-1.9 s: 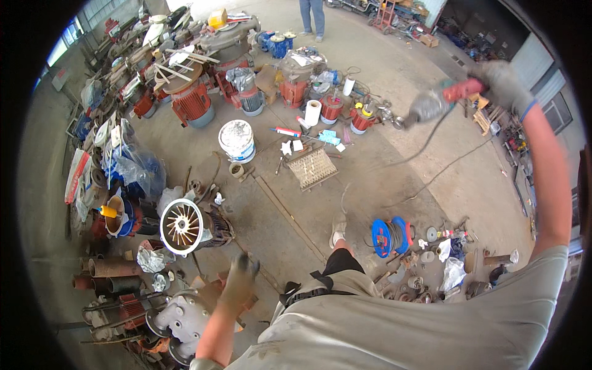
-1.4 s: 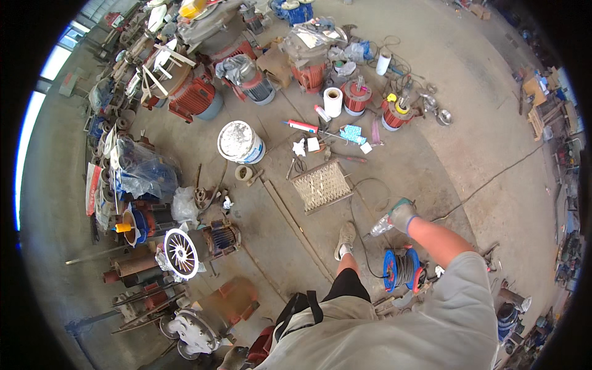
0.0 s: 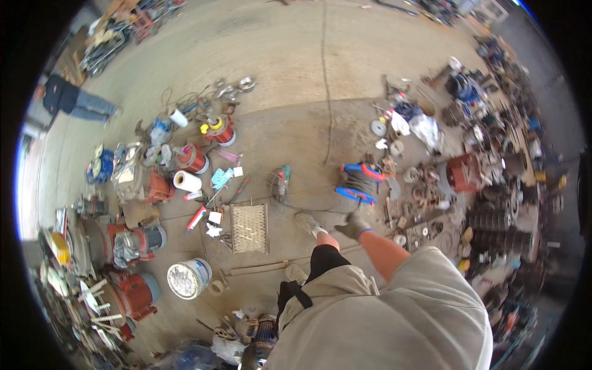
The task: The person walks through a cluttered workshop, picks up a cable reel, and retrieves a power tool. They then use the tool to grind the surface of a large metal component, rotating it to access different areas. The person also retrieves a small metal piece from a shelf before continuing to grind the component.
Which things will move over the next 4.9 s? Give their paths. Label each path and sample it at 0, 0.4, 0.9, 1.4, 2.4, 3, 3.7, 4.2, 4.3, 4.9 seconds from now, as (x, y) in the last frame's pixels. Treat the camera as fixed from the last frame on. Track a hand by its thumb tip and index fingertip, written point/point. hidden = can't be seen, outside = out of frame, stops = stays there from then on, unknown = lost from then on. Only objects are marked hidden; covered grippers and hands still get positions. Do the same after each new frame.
blue and red cable reel: (360, 183) (360, 183) (360, 183) (360, 185) (306, 118) (324, 115) stops
flat steel bar (chisel): hidden (379, 176) (379, 176) (379, 176) (379, 176) (379, 176) (377, 182) (385, 186) (382, 183) hidden
wooden-handled hammer: (388, 214) (388, 214) (388, 214) (388, 214) (388, 214) (388, 214) (388, 214) (388, 214) (388, 214) (398, 246)
left hand: (249, 333)/(255, 338) (231, 315)/(229, 317) (303, 217)/(293, 217) (357, 190)/(353, 183) (292, 111)/(293, 108) (322, 115)/(320, 102) (364, 187)/(364, 177) (371, 189)/(374, 187) (372, 188)/(371, 187) (377, 172)/(372, 169)
right hand: (336, 231)/(348, 221) (387, 298)/(409, 295) (369, 302)/(371, 307) (368, 333)/(365, 336) (390, 269)/(387, 273) (377, 225)/(384, 232) (366, 197)/(371, 197) (378, 195)/(372, 195) (382, 196)/(375, 195) (393, 245)/(390, 246)

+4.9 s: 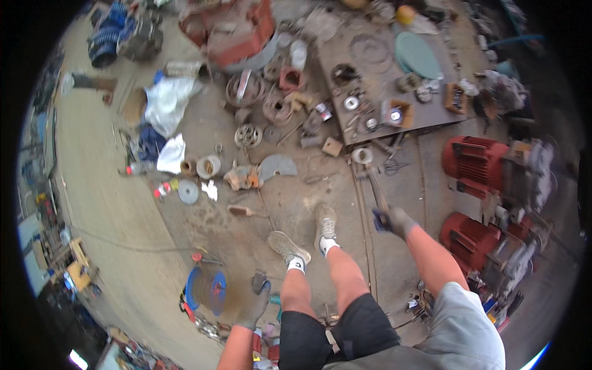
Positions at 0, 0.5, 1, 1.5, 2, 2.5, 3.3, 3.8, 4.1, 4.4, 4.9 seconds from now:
flat steel bar (chisel): hidden hidden hidden hidden (558, 197) (526, 308) (515, 272) stops
wooden-handled hammer: (377, 192) (461, 335) (446, 349) (517, 337) (515, 305) (518, 309) (521, 316) (519, 308) (525, 311) (520, 292) (524, 312)
left hand: (267, 284)/(262, 279) (258, 293)/(251, 290) (321, 261)/(303, 255) (404, 214)/(390, 211) (558, 223)/(555, 216) (526, 309)/(529, 308) (513, 274)/(517, 270) stops
right hand: (377, 207)/(376, 212) (451, 347)/(448, 345) (452, 344)/(453, 341) (522, 329)/(526, 329) (522, 295)/(521, 297) (506, 295)/(505, 295) (526, 306)/(525, 302) (524, 299)/(522, 298) (529, 307)/(527, 303) (525, 291)/(522, 290) (528, 308)/(527, 305)

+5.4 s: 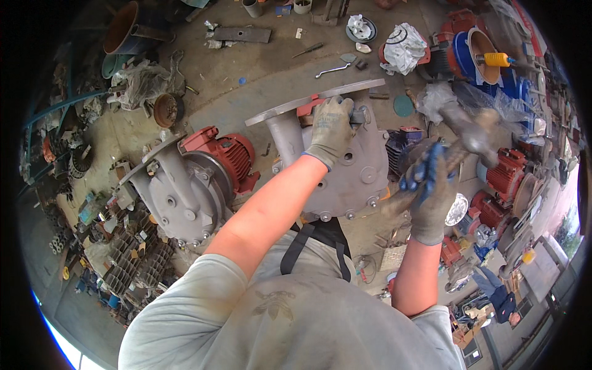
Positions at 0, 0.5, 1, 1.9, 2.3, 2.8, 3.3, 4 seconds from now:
flat steel bar (chisel): (352, 117) (349, 120) (346, 126) (346, 134) (348, 123) (338, 133) (334, 138) (376, 137)
wooden-handled hammer: (453, 154) (396, 147) (415, 178) (419, 175) (476, 204) (371, 165) (398, 190) (411, 204)
left hand: (354, 122)/(349, 108) (349, 127)/(346, 112) (343, 130)/(341, 117) (348, 136)/(347, 124) (347, 131)/(348, 110) (343, 135)/(339, 123) (341, 137)/(335, 128) (375, 143)/(371, 132)
right hand: (424, 149)/(413, 159) (395, 148)/(387, 160) (379, 173)/(377, 180) (389, 177)/(385, 181) (448, 192)/(441, 191) (362, 178)/(366, 176) (357, 187)/(359, 186) (396, 205)/(395, 210)

